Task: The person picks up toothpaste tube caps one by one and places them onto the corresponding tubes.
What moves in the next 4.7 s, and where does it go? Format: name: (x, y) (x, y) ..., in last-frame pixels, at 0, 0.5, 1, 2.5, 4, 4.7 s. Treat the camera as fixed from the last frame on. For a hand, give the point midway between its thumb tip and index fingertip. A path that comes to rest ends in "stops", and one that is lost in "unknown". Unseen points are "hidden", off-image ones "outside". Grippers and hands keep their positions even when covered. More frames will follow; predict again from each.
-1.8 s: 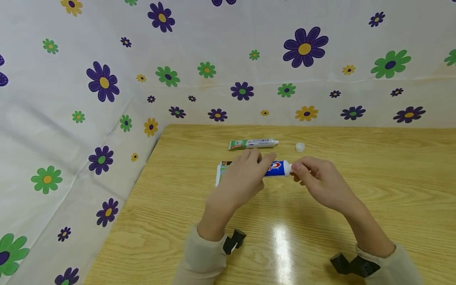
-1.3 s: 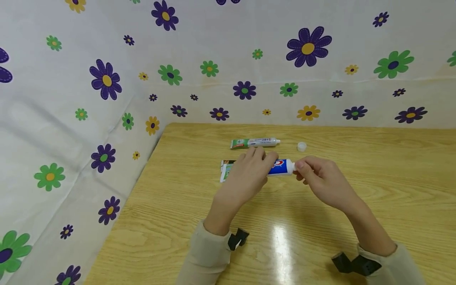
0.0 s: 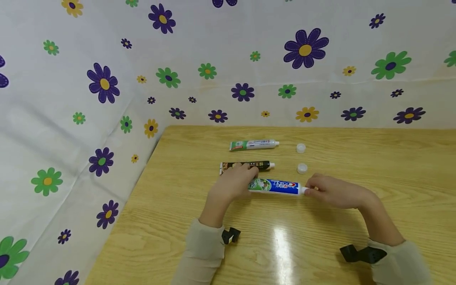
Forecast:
left hand: (246, 183) (247, 189) (245, 190) (246, 189) (235, 170) (239, 162)
right hand: (293, 190) (291, 194) (291, 195) (290, 194) (297, 164) (291, 166)

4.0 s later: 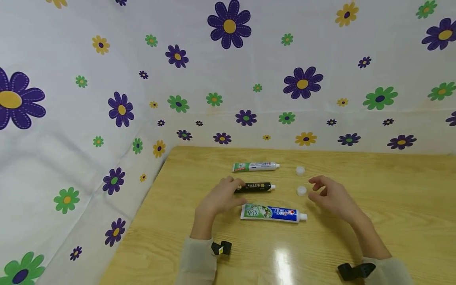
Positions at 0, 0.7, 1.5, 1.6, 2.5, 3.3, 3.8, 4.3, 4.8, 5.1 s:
black toothpaste tube: (249, 188) (249, 186) (248, 186) (248, 186) (254, 181) (258, 180) (262, 185) (264, 187) stops
white toothpaste cap: (301, 190) (301, 190) (304, 192) (306, 192) (301, 186) (304, 178) (302, 183) (298, 186) stops
left hand: (238, 189) (242, 180) (242, 184) (243, 185) (247, 180) (250, 179) (253, 184) (256, 187) stops
right hand: (297, 184) (292, 185) (290, 190) (291, 190) (287, 184) (291, 177) (288, 182) (286, 185) (285, 187) (284, 188)

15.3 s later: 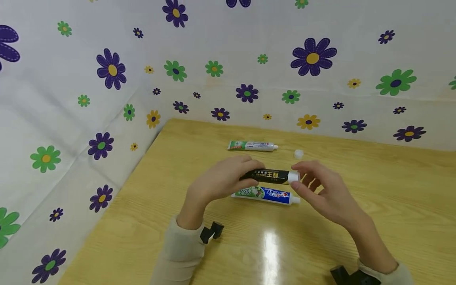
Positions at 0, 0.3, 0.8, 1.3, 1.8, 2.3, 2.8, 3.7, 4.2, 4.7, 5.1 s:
black toothpaste tube: (261, 175) (264, 175) (264, 177) (265, 179) (265, 176) (267, 173) (268, 168) (267, 166) (267, 171) stops
white toothpaste cap: (294, 177) (297, 177) (296, 178) (297, 177) (297, 178) (299, 174) (302, 172) (299, 169) (297, 174) (294, 178) (295, 177)
left hand: (253, 175) (255, 175) (254, 179) (252, 182) (252, 177) (253, 172) (242, 165) (241, 164) (242, 169) stops
right hand: (283, 176) (285, 175) (284, 177) (285, 176) (285, 176) (285, 172) (289, 170) (290, 162) (289, 168) (286, 173) (287, 172)

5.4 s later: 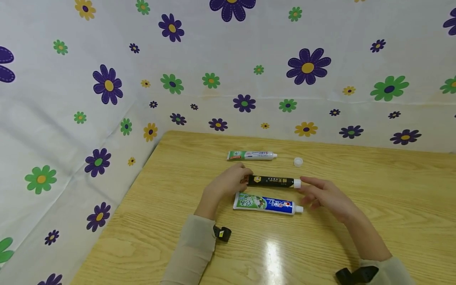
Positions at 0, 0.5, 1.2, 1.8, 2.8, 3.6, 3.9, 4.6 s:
white toothpaste cap: (298, 162) (298, 162) (298, 162) (298, 162) (298, 161) (303, 155) (307, 150) (304, 158)
left hand: (242, 178) (243, 177) (242, 175) (237, 168) (245, 155) (244, 152) (247, 153) (249, 159)
right hand: (289, 179) (290, 181) (292, 181) (301, 169) (285, 162) (289, 156) (291, 151) (288, 158)

